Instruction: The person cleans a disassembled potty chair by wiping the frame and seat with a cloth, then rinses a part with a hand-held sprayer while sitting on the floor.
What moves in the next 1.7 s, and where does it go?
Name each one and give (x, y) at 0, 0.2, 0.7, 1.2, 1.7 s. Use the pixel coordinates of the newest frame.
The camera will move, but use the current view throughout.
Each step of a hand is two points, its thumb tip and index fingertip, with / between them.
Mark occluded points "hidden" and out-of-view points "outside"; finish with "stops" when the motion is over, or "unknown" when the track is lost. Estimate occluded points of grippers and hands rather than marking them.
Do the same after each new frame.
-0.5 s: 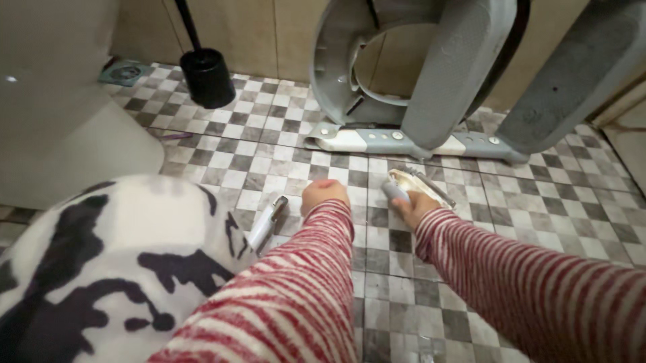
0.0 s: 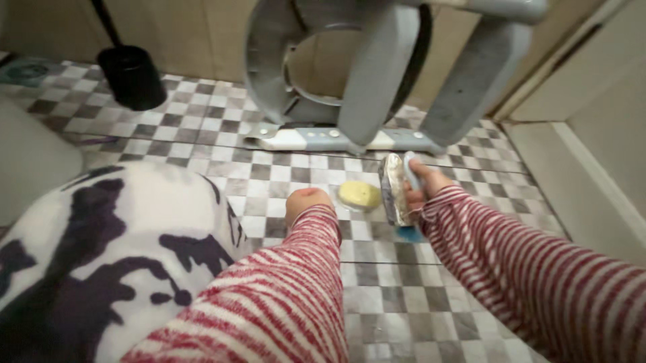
grey-handled scrub brush: (398, 188) (392, 187) (406, 218) (399, 241) (438, 209)
yellow soap bar: (359, 195) (359, 195) (392, 200) (407, 208) (463, 167)
left hand: (314, 192)/(318, 194) (320, 197)/(321, 196) (323, 198)/(326, 198) (336, 198)/(338, 198) (327, 202)/(329, 201)
right hand: (410, 162)/(409, 186) (406, 159)/(400, 183) (402, 198)/(420, 216) (398, 237)/(413, 247) (435, 200)/(454, 207)

